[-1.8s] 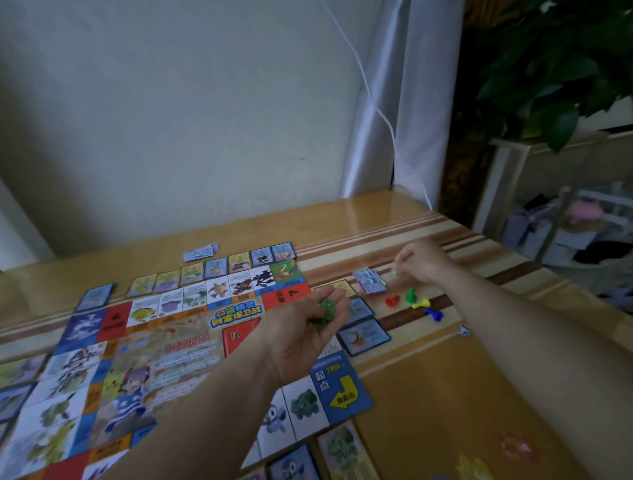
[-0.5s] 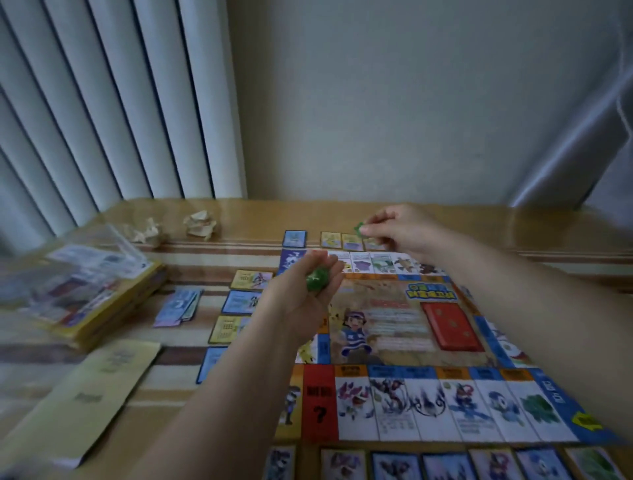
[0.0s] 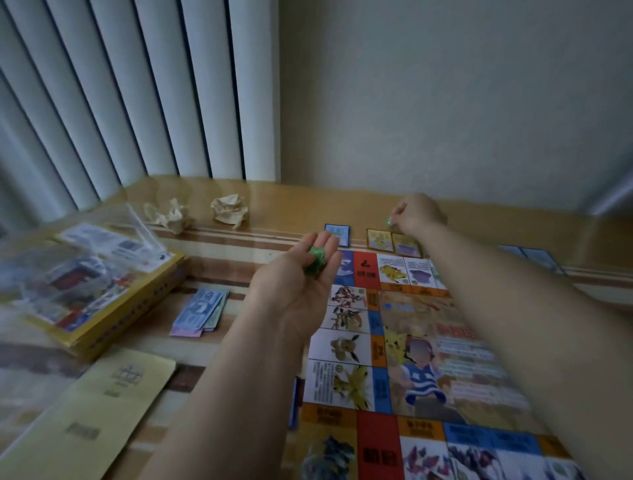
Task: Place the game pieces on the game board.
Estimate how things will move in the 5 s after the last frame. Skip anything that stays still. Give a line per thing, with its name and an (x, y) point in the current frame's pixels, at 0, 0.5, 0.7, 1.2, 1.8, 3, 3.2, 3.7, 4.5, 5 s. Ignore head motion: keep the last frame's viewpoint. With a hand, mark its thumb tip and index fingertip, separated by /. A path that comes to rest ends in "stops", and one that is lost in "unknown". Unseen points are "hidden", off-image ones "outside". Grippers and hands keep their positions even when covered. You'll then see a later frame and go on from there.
bunch of green star tokens: (315, 261) (282, 271) (237, 317) (176, 348) (170, 326) outside stops
green star token: hidden hidden hidden (185, 278) (227, 280) stops
left hand: (317, 248)/(322, 233) (282, 258)/(287, 241) (234, 294)/(240, 287) (143, 329)/(156, 322) (130, 351)/(145, 301) unknown
right hand: (394, 217)/(392, 224) (285, 229)/(286, 240) (217, 302)/(219, 296) (188, 279)/(184, 283) (185, 260)/(193, 262) outside outside outside outside outside

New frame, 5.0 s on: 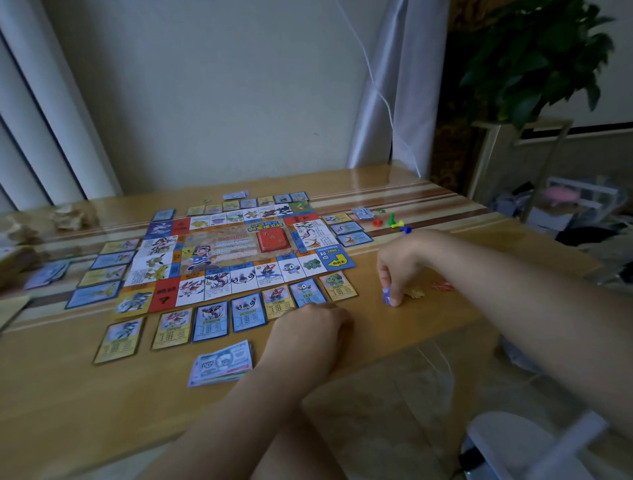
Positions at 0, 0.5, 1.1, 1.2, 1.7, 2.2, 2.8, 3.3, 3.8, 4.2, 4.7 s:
bunch of purple star tokens: (388, 296) (355, 269) (271, 324) (257, 327) (203, 315) (275, 243) (320, 198) (244, 200) (162, 201) (90, 203) (77, 196)
left hand: (338, 319)/(357, 307) (342, 265)/(358, 267) (279, 305)/(303, 303) (268, 311)/(289, 304) (220, 306)/(231, 290) (275, 258)/(283, 257) (321, 204)/(330, 202) (305, 190)/(309, 189) (209, 184)/(214, 185) (111, 207)/(125, 200) (101, 201)/(111, 194)
right hand: (387, 302)/(383, 289) (354, 287)/(352, 265) (273, 308)/(278, 311) (261, 309)/(261, 315) (274, 349)/(271, 344) (262, 262)/(268, 258) (380, 201)/(376, 200) (331, 165)/(332, 170) (213, 190)/(212, 188) (210, 199)/(214, 198) (198, 182)/(201, 183)

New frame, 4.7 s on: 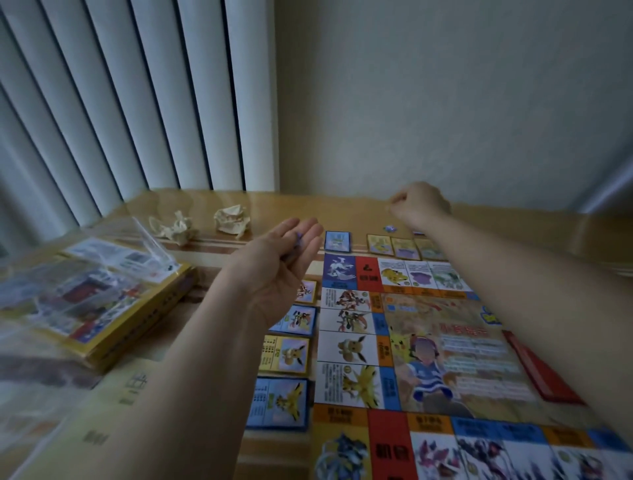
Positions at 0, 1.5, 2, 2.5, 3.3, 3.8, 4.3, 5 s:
bunch of purple star tokens: (295, 245) hidden hidden outside stops
left hand: (298, 234)/(306, 218) outside outside outside outside outside outside outside
right hand: (391, 204)/(391, 205) (109, 356)/(116, 355) outside outside outside outside outside unknown

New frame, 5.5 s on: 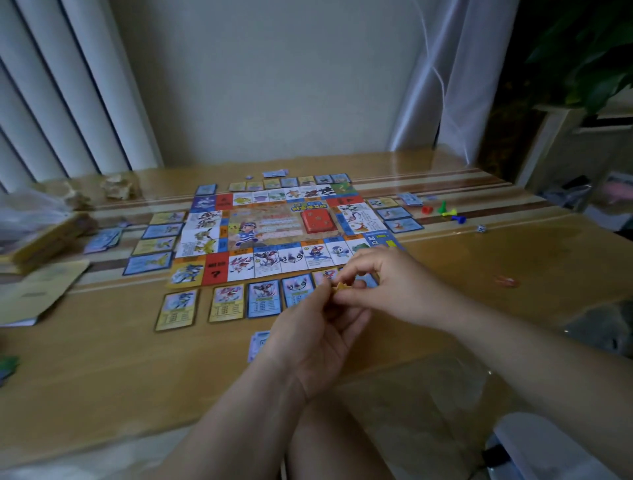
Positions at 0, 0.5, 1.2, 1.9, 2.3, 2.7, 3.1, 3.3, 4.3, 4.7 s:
bunch of yellow star tokens: (339, 288) (316, 279) (288, 279) (351, 218) (350, 198) (344, 187) (265, 192) (222, 195) (171, 187) (127, 219)
yellow star token: hidden hidden hidden (362, 201) (425, 188) hidden hidden hidden hidden hidden
left hand: (332, 278)/(358, 278) (324, 281)/(343, 276) (297, 273)/(305, 269) (358, 197)/(368, 204) (354, 192)/(363, 189) (343, 180)/(351, 180) (264, 176)/(269, 175) (218, 177)/(228, 178) (158, 177)/(163, 174) (105, 192)/(124, 194)
right hand: (329, 296)/(328, 286) (317, 279)/(328, 284) (335, 335)/(336, 315) (358, 204)/(364, 200) (428, 189)/(423, 188) (389, 161)/(389, 160) (260, 182)/(258, 179) (221, 183)/(220, 181) (201, 148)/(204, 151) (107, 197)/(102, 198)

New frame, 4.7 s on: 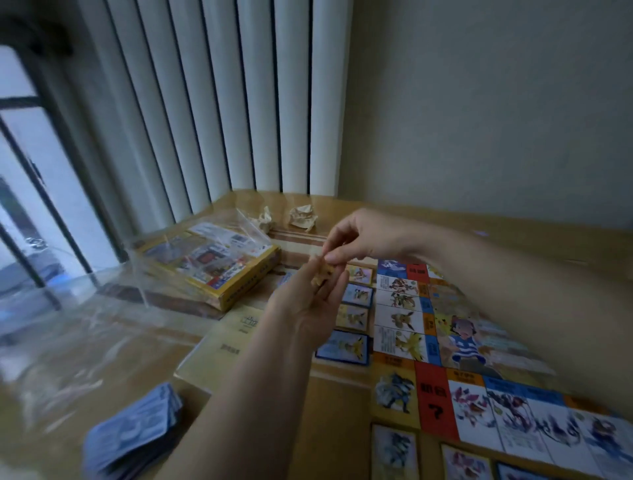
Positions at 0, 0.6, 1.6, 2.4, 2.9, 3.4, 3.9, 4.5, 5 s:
bunch of yellow star tokens: (323, 275) (235, 268) (197, 457) (197, 457) hidden hidden hidden hidden hidden
left hand: (325, 253)/(338, 255) (222, 272)/(229, 252) (120, 466)/(150, 432) outside outside outside outside outside outside
right hand: (325, 259)/(320, 259) (307, 239)/(310, 240) (183, 467)/(176, 464) outside outside outside outside outside outside

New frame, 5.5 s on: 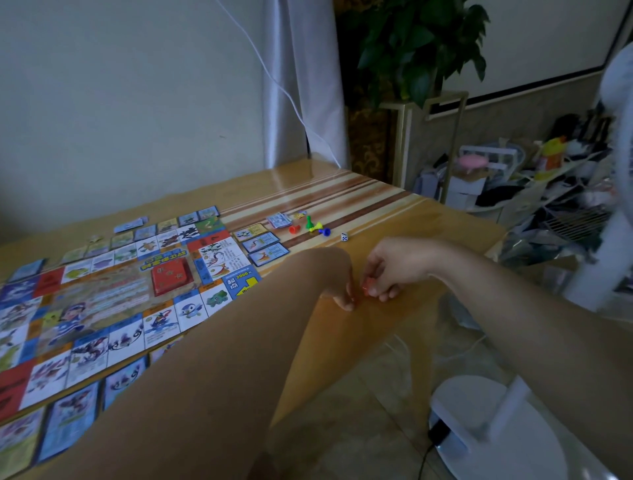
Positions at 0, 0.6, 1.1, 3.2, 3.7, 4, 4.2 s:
bunch of red star tokens: (370, 286) (356, 291) (247, 302) hidden (308, 220) hidden hidden
red star token: (350, 301) (352, 302) (170, 409) hidden hidden hidden (168, 446)
left hand: (355, 304)/(352, 292) (350, 301)/(347, 297) (183, 396)/(191, 400) unknown
right hand: (369, 293)/(361, 289) (357, 297)/(349, 295) (246, 312)/(239, 309) unknown

